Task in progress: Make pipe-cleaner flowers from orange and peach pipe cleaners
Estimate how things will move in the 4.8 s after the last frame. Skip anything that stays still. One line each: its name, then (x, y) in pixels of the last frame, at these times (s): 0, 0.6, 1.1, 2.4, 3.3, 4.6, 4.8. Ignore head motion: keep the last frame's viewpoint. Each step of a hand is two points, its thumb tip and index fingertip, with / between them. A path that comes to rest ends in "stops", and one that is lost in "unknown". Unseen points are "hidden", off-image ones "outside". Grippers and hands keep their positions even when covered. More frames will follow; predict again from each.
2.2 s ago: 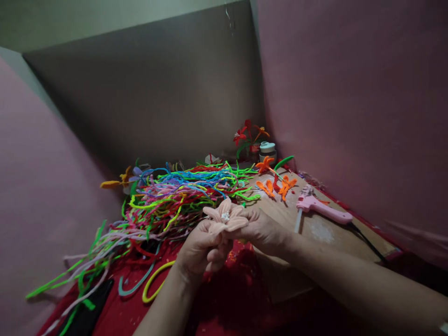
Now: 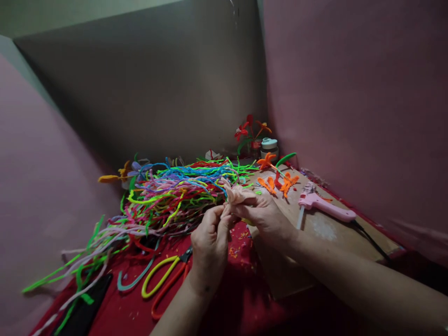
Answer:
peach pipe-cleaner flower: (234, 196) (233, 198) (230, 199) (230, 200) (229, 199) (232, 199) (226, 210)
left hand: (229, 216)/(227, 208) (228, 219)/(229, 206) (225, 218)/(227, 210) (225, 219)/(228, 210) (229, 217)/(230, 221) (195, 209)/(208, 225) (214, 216)/(219, 242)
right hand: (230, 207)/(230, 214) (231, 207)/(225, 208) (228, 212)/(226, 214) (226, 217)/(232, 214) (228, 214)/(233, 214) (233, 206)/(227, 212) (231, 216)/(225, 222)

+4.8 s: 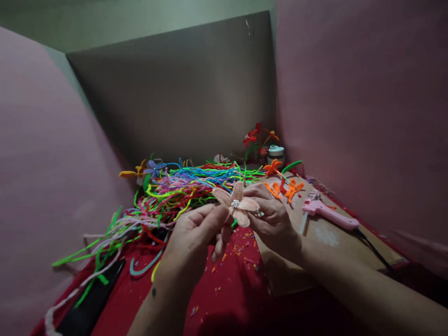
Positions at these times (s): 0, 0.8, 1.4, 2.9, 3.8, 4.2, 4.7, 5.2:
peach pipe-cleaner flower: (235, 204) (228, 193) (237, 189) (244, 199) (249, 184) (246, 186) (243, 189) (243, 189)
left hand: (226, 207)/(228, 232) (228, 217)/(240, 209) (241, 194)/(235, 201) (226, 179)/(232, 175) (247, 202)/(245, 199) (243, 202)/(247, 201) (243, 198)/(240, 211) (246, 205)/(241, 204)
right hand: (238, 211)/(233, 215) (232, 201)/(228, 210) (236, 200)/(235, 208) (246, 208)/(248, 213) (247, 191)/(247, 192) (245, 196)/(244, 196) (247, 198)/(248, 196) (245, 199)/(244, 200)

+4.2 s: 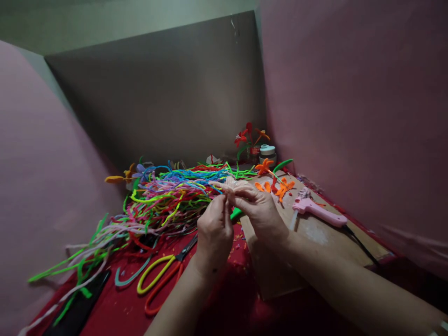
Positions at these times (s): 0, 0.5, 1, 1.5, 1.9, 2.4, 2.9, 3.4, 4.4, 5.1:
peach pipe-cleaner flower: (232, 188) (228, 190) (229, 191) (224, 193) (225, 195) (230, 190) (227, 189) (230, 191) (227, 197) (226, 199)
left hand: (230, 204)/(234, 202) (228, 200)/(226, 214) (233, 207)/(229, 206) (227, 204)/(228, 208) (223, 208)/(228, 217) (231, 207)/(233, 213) (226, 207)/(227, 216) (233, 209)/(235, 218) (215, 203)/(217, 207) (238, 216)/(239, 217)
right hand: (230, 198)/(229, 198) (231, 200)/(232, 198) (230, 201)/(229, 202) (224, 206)/(221, 203) (225, 207)/(217, 209) (224, 203)/(226, 208) (228, 198)/(231, 212) (229, 202)/(228, 209) (230, 204)/(228, 212) (232, 205)/(229, 211)

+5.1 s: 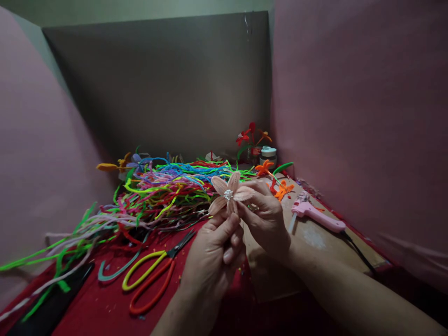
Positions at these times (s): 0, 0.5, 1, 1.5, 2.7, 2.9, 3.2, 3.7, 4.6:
peach pipe-cleaner flower: (229, 194) (231, 191) (231, 192) (214, 225) (214, 239) (216, 240) (219, 237) (226, 213) (228, 214)
left hand: (241, 212)/(241, 214) (245, 209)/(239, 208) (232, 222)/(220, 210) (233, 206)/(232, 204) (228, 219)/(225, 220) (234, 224)/(230, 230) (238, 218)/(233, 219) (210, 199)/(196, 219) (215, 202)/(229, 192)
right hand: (235, 202)/(231, 207) (235, 199)/(233, 207) (234, 200)/(231, 206) (224, 225)/(221, 241) (221, 241)/(224, 254) (224, 240)/(236, 256) (226, 239)/(229, 253) (231, 222)/(224, 224) (230, 224)/(226, 228)

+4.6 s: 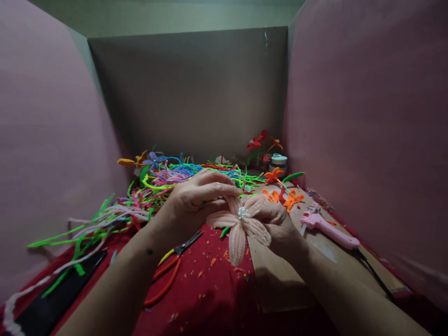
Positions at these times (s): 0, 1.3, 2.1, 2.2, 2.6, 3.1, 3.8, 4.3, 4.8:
peach pipe-cleaner flower: (242, 216) (247, 190) (243, 192) stops
left hand: (229, 203)/(243, 195) (247, 211)/(242, 201) (240, 207)/(238, 222) (239, 209)/(240, 220) (244, 215)/(240, 214) (240, 206)/(239, 218) (238, 207)/(239, 214) (246, 212)/(243, 215) (238, 214)/(240, 216)
right hand: (242, 226)/(239, 229) (248, 197)/(246, 203) (242, 207)/(239, 206) (241, 208)/(239, 207) (239, 203)/(236, 204) (237, 205)/(234, 195) (240, 203)/(239, 200) (240, 200)/(239, 185) (240, 202)/(239, 197)

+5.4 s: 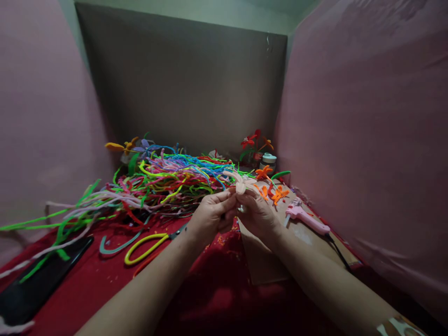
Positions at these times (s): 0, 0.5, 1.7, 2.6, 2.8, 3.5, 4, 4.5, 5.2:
peach pipe-cleaner flower: (241, 184) (239, 188) (228, 186) stops
left hand: (238, 196)/(242, 202) (236, 200)/(235, 215) (240, 203)/(240, 212) (236, 194)/(235, 213) (240, 195)/(236, 201) (248, 195)/(243, 203) (249, 198)/(245, 199) (236, 183)/(234, 199) (244, 194)/(237, 197)
right hand: (237, 196)/(236, 195) (236, 199)/(235, 200) (227, 192)/(228, 197) unknown

